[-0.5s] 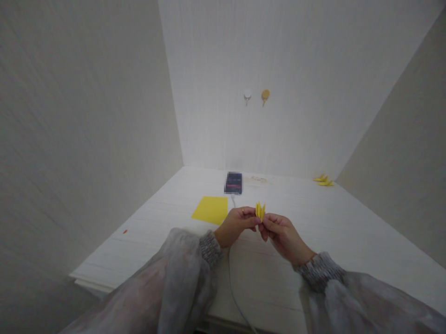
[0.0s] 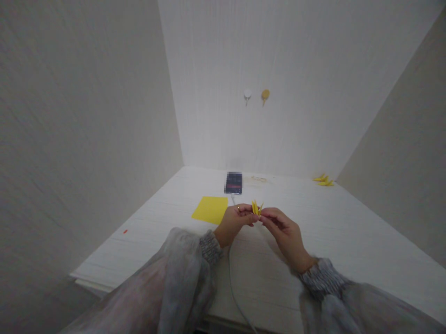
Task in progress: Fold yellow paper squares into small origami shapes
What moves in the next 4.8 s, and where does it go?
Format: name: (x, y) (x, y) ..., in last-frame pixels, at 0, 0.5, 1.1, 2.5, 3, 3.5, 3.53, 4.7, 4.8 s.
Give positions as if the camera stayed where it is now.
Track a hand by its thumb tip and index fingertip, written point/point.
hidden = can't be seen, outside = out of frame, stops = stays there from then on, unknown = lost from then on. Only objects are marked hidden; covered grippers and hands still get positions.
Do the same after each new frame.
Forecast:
folded yellow origami paper: (256, 210) (257, 211) (258, 212) (261, 213) (264, 217) (261, 213) stops

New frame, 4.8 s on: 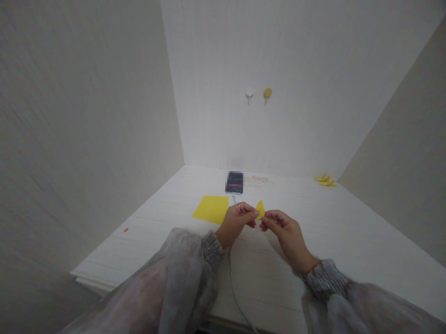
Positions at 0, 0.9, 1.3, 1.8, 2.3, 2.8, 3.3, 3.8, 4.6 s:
folded yellow origami paper: (261, 211) (261, 211) (260, 213) (264, 217) (264, 223) (259, 211) (262, 211) (263, 211) (263, 214)
left hand: (259, 212)/(255, 213) (260, 214)/(252, 206) (264, 220)/(257, 215) (266, 224)/(260, 223) (267, 228)/(262, 227) (262, 216)/(256, 218) (263, 220)/(256, 208) (262, 218)/(256, 209) (262, 221)/(260, 217)
right hand: (264, 218)/(264, 217) (266, 216)/(265, 212) (263, 220)/(265, 220) (264, 219)/(264, 219) (267, 218)/(268, 224) (265, 217)/(265, 208) (267, 217)/(268, 213) (267, 217)/(268, 214) (268, 221)/(266, 221)

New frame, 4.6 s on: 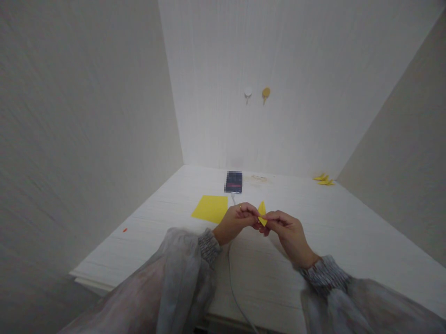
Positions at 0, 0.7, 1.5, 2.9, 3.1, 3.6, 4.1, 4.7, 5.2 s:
left hand: (261, 220)/(259, 216) (262, 220)/(251, 209) (261, 217)/(250, 206) (260, 218)/(245, 206) (260, 217)/(248, 210) (260, 214)/(261, 212) (261, 215)/(260, 212) (261, 215)/(258, 210) (261, 217)/(257, 209)
right hand: (266, 220)/(265, 220) (265, 220)/(266, 211) (262, 218)/(259, 221) (262, 219)/(261, 225) (262, 219)/(263, 222) (263, 213)/(263, 221) (261, 220)/(254, 217) (263, 217)/(266, 212) (263, 216)/(266, 211)

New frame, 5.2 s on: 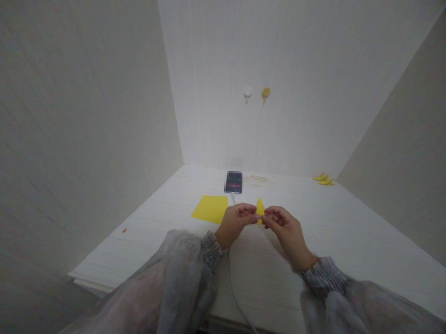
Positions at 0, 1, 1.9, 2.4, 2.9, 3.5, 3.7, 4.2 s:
right hand: (263, 217)/(266, 212) (263, 218)/(264, 214) (265, 219)/(264, 215) (267, 220)/(265, 219) (267, 222)/(264, 223) (265, 221)/(267, 222) (265, 221)/(265, 220) (267, 219)/(267, 218)

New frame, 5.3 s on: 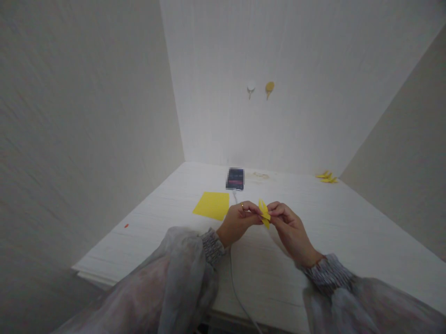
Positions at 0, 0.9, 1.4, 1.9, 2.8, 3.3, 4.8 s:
left hand: (264, 218)/(261, 215) (266, 218)/(257, 206) (263, 216)/(253, 206) (264, 217)/(251, 207) (262, 215)/(249, 203) (261, 209)/(256, 209) (264, 210)/(260, 217)
right hand: (270, 217)/(273, 217) (269, 215)/(271, 210) (266, 214)/(265, 214) (263, 215)/(264, 218) (263, 216)/(266, 224) (268, 216)/(269, 221) (268, 218)/(266, 224)

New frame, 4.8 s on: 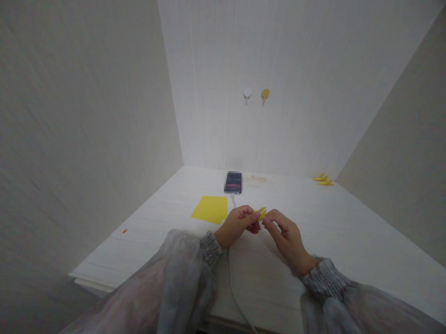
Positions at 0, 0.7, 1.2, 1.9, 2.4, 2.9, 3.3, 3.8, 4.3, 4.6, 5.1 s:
folded yellow origami paper: (262, 214) (262, 212) (262, 214) (262, 220) (260, 216) (260, 218) (262, 223) stops
left hand: (261, 213)/(257, 219) (262, 216)/(255, 213) (262, 218)/(260, 213) (266, 223)/(262, 223) (261, 218)/(259, 218) (263, 219)/(260, 218) (260, 218)/(263, 224) (262, 221)/(262, 222) (265, 225)/(262, 225) stops
right hand: (265, 221)/(263, 227) (266, 218)/(266, 225) (266, 220)/(265, 227) (267, 216)/(267, 225) (275, 212)/(269, 217) (270, 215)/(267, 220) (269, 220)/(261, 213) (264, 221)/(263, 225) (269, 217)/(263, 217) (271, 217)/(264, 215) (269, 220)/(265, 213)

